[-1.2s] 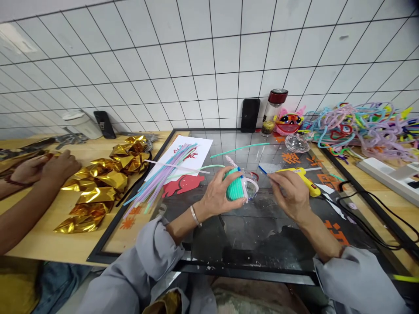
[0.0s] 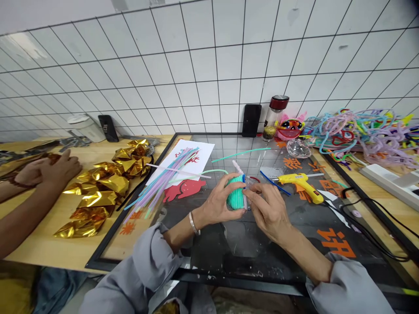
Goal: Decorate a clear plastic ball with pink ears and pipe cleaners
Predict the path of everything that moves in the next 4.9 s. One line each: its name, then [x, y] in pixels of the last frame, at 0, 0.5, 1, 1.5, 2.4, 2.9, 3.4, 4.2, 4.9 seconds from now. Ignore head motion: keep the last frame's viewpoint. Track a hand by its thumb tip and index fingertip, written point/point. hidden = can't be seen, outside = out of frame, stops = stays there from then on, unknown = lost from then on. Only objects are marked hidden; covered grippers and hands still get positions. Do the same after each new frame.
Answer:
clear plastic ball with pink ears and green pipe cleaners: [240, 192] [239, 194] [239, 195] [240, 195] [241, 194] [243, 195] [242, 192] [243, 191] [246, 180]
left hand: [243, 210]/[246, 187] [242, 213]/[246, 191] [242, 213]/[246, 191] [242, 214]/[246, 193] [241, 198]/[239, 198] [236, 201]/[226, 187] [232, 203]/[227, 181] [231, 203]/[231, 183] [232, 187]/[231, 168]
right hand: [254, 199]/[244, 194] [256, 204]/[243, 197] [257, 204]/[243, 198] [254, 203]/[243, 201] [247, 210]/[236, 206] [260, 193]/[259, 186] [252, 198]/[257, 177] [251, 203]/[263, 172] [253, 193]/[261, 166]

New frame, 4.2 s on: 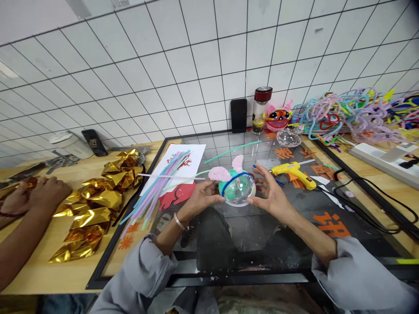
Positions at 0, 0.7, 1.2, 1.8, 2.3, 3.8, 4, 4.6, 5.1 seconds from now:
clear plastic ball with pink ears and green pipe cleaners: [237, 188] [239, 176] [243, 163] [248, 165] [249, 167] [247, 173] stops
left hand: [226, 202]/[225, 181] [225, 185]/[223, 166] [230, 167]/[231, 153] [234, 167]/[236, 155] [233, 169]/[236, 157] [232, 174]/[235, 161] stops
right hand: [246, 199]/[254, 165] [247, 188]/[252, 159] [247, 172]/[252, 156] [251, 173]/[257, 161] [251, 176]/[260, 161] [248, 182]/[259, 168] stops

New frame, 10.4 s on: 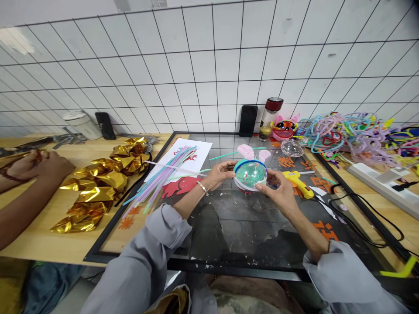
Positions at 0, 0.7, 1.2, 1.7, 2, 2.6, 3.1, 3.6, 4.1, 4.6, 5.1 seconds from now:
clear plastic ball with pink ears and green pipe cleaners: [250, 174] [248, 176] [246, 175] [243, 174] [242, 175] [238, 175] [236, 174] [241, 179] [247, 186] [250, 186] [251, 183]
left hand: [236, 175]/[238, 164] [237, 175]/[236, 166] [233, 172]/[239, 170] [227, 170]/[234, 171] [227, 171]/[237, 171] [223, 169]/[236, 169] [219, 168]/[231, 166] [225, 174]/[239, 173] [231, 181]/[242, 173] [236, 182]/[245, 170] [237, 180]/[243, 169]
right hand: [255, 183]/[262, 172] [259, 182]/[262, 169] [275, 174]/[258, 173] [271, 176]/[258, 170] [251, 188]/[256, 168] [251, 188]/[257, 169] [258, 187]/[253, 180] [261, 185]/[258, 173] [266, 185]/[258, 173] [272, 181]/[264, 177] [272, 179]/[272, 184]

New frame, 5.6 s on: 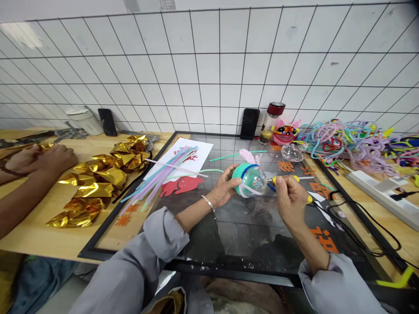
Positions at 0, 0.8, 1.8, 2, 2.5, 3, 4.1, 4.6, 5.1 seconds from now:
right hand: [278, 178]/[280, 192] [252, 189]/[249, 171] [251, 187]/[254, 168] [251, 187]/[254, 169] [252, 186]/[254, 170] [251, 185]/[254, 171] [251, 185]/[251, 170] [252, 185]/[251, 170] [254, 184]/[249, 177]

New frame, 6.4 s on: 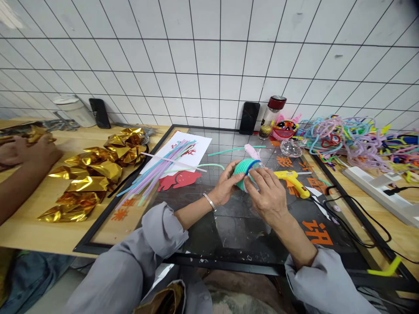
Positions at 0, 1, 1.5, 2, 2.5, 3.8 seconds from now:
left hand: [247, 174]/[243, 163] [246, 175]/[243, 164] [242, 169]/[243, 162] [246, 174]/[244, 163] [245, 172]/[242, 162] [235, 165]/[241, 158]
right hand: [251, 184]/[244, 180] [249, 184]/[242, 181] [248, 185]/[241, 180] [250, 186]/[241, 180] [251, 186]/[241, 182] [256, 179]/[256, 168]

